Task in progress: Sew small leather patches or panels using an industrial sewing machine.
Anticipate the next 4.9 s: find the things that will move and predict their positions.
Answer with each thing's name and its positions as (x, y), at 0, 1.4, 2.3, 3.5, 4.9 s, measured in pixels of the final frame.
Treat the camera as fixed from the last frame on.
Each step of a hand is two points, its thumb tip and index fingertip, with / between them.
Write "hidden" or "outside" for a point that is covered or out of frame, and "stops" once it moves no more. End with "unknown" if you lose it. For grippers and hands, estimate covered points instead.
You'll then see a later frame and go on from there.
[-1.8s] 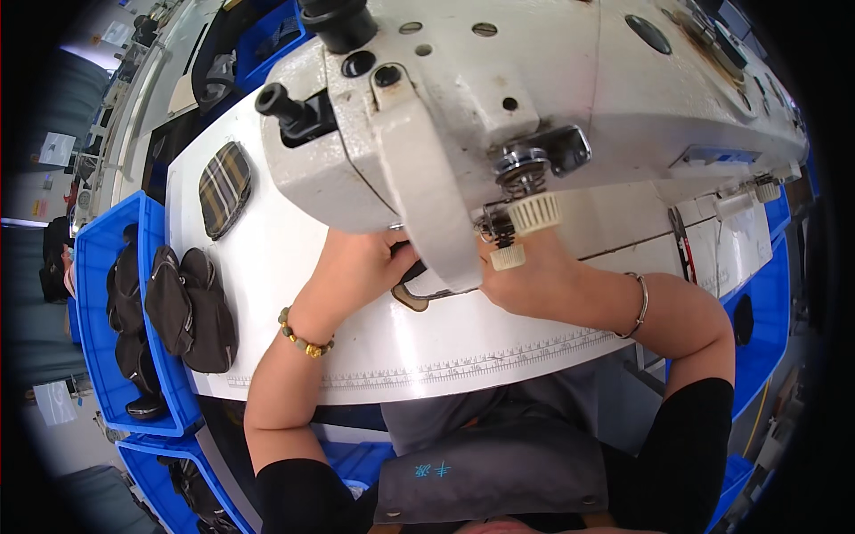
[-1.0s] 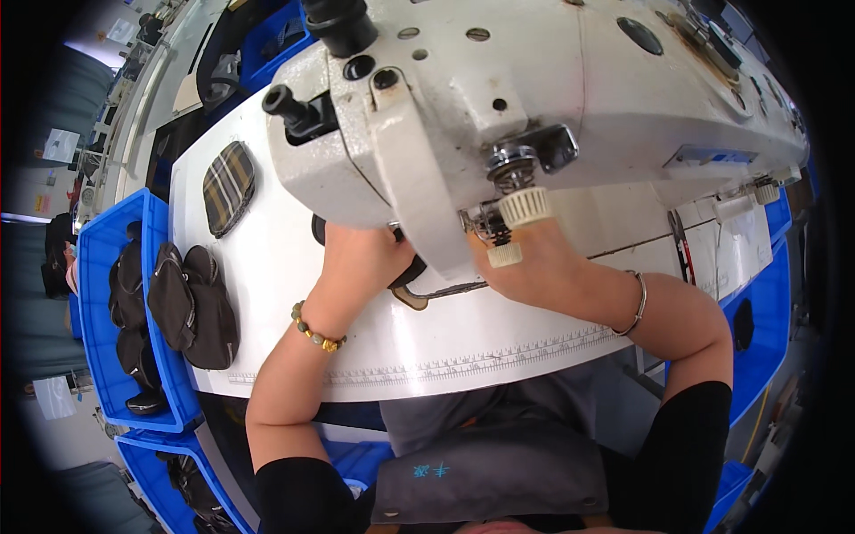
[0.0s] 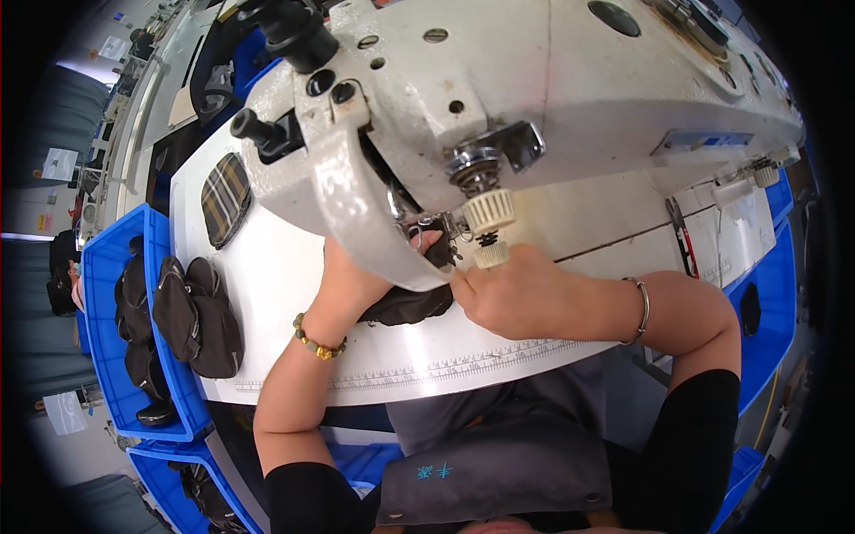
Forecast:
black zippered fabric pouch: (409, 284) (380, 264) (373, 261) (391, 257) (421, 247)
left hand: (431, 241)/(409, 217) (413, 294)/(411, 233) (411, 274)/(423, 248) (424, 288)/(426, 263) (434, 292)/(442, 270)
right hand: (480, 295)/(482, 289) (469, 316)/(476, 311) (470, 261)/(469, 258) (453, 248)/(453, 241) (460, 327)/(471, 298)

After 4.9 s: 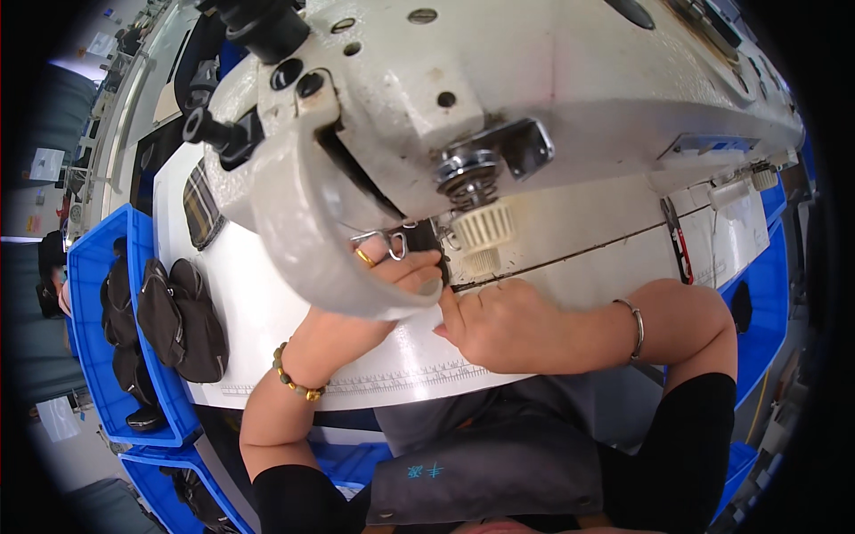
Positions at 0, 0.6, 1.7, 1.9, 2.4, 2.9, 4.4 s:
black zippered fabric pouch: (407, 247) (394, 235) (366, 235) (369, 235) (367, 240) (367, 243) (386, 281)
left hand: (421, 293)/(429, 271) (398, 239)/(389, 237) (415, 255)/(413, 228) (413, 253)/(409, 228) (411, 246)/(404, 229) (408, 245)/(401, 224) (402, 238)/(377, 234)
right hand: (448, 329)/(460, 299) (450, 284)/(459, 276) (465, 271)/(453, 257) (466, 276)/(458, 266) (461, 286)/(463, 281) stops

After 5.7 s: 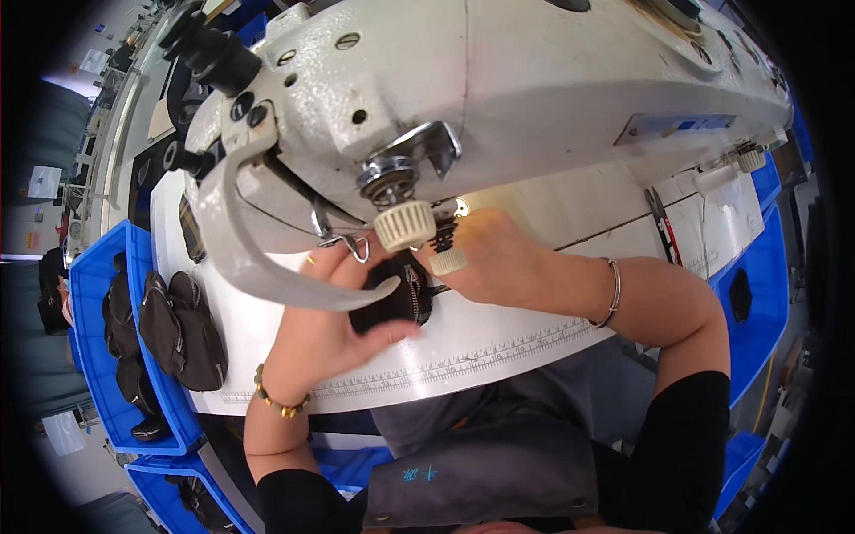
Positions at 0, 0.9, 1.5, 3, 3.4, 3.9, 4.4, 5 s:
black zippered fabric pouch: (385, 286) (373, 276) (374, 270) (386, 250) (374, 246) (367, 266) (365, 249) (375, 247)
left hand: (382, 296)/(377, 251) (389, 305)/(407, 279) (401, 302)/(414, 278) (382, 254)/(390, 244) (337, 236)/(334, 229) (376, 278)/(382, 254) (374, 269)/(387, 252) (386, 280)/(400, 250)
right hand: (436, 257)/(439, 247) (442, 323)/(437, 304) (448, 323)/(440, 308) (438, 296)/(438, 287) (435, 290)/(442, 288) (441, 285)/(426, 270) (429, 293)/(432, 286) (431, 297)/(437, 295)

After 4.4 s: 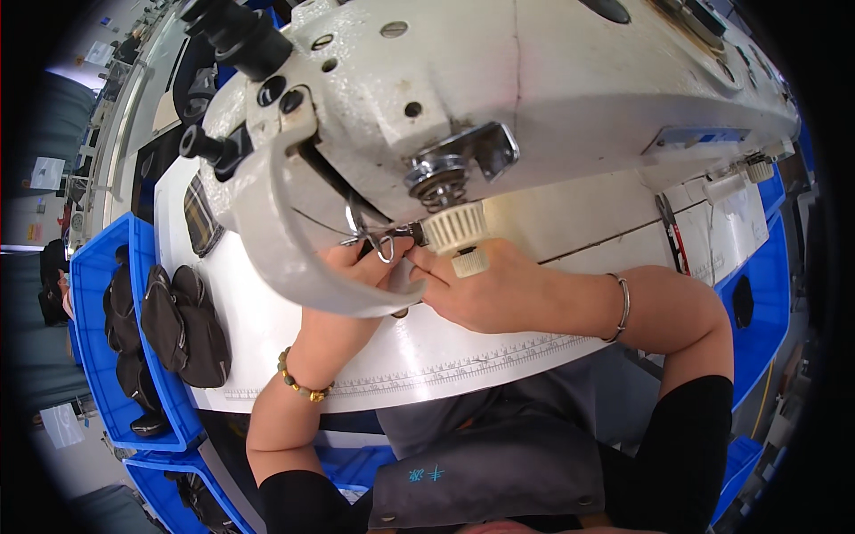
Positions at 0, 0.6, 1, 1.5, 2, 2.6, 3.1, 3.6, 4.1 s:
black zippered fabric pouch: (379, 246) (389, 244) (378, 241) (374, 247) (366, 252) (350, 262) (356, 258) (369, 263) (380, 247)
left hand: (388, 266)/(402, 249) (398, 278)/(415, 248) (403, 280)/(412, 237) (384, 280)/(401, 254) (406, 281)/(420, 255) (368, 284)/(371, 254) (379, 289)/(398, 268) (416, 301)/(426, 275) (412, 268)/(419, 240)
right hand: (442, 292)/(446, 285) (444, 296)/(451, 294) (451, 284)/(450, 275) (440, 297)/(439, 289) (446, 303)/(453, 300) (447, 292)/(449, 279) (445, 319)/(444, 306) (456, 326)/(467, 314) (448, 295)/(456, 292)

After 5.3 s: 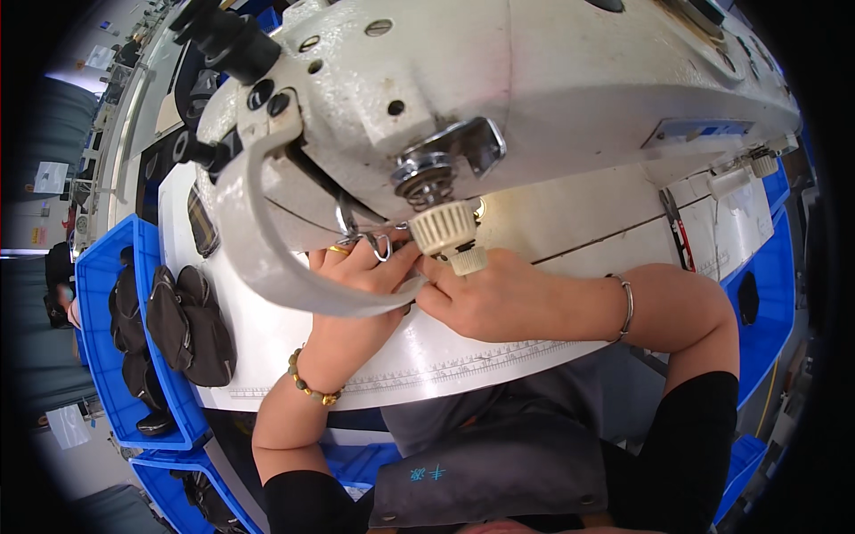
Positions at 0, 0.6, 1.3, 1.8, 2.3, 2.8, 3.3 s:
black zippered fabric pouch: (371, 251) (367, 261) (393, 277) (404, 279) (401, 275) (400, 284) (383, 255)
left hand: (410, 273)/(414, 243) (410, 265)/(416, 251) (403, 259)/(412, 241) (399, 256)/(409, 246) (405, 244)/(385, 245) (404, 246)/(384, 233) (361, 222)/(350, 215)
right hand: (445, 299)/(452, 297) (453, 285)/(450, 282) (453, 286)/(452, 279) (456, 281)/(455, 271) (450, 286)/(457, 281) (455, 297)/(462, 288) (447, 264)/(459, 264)

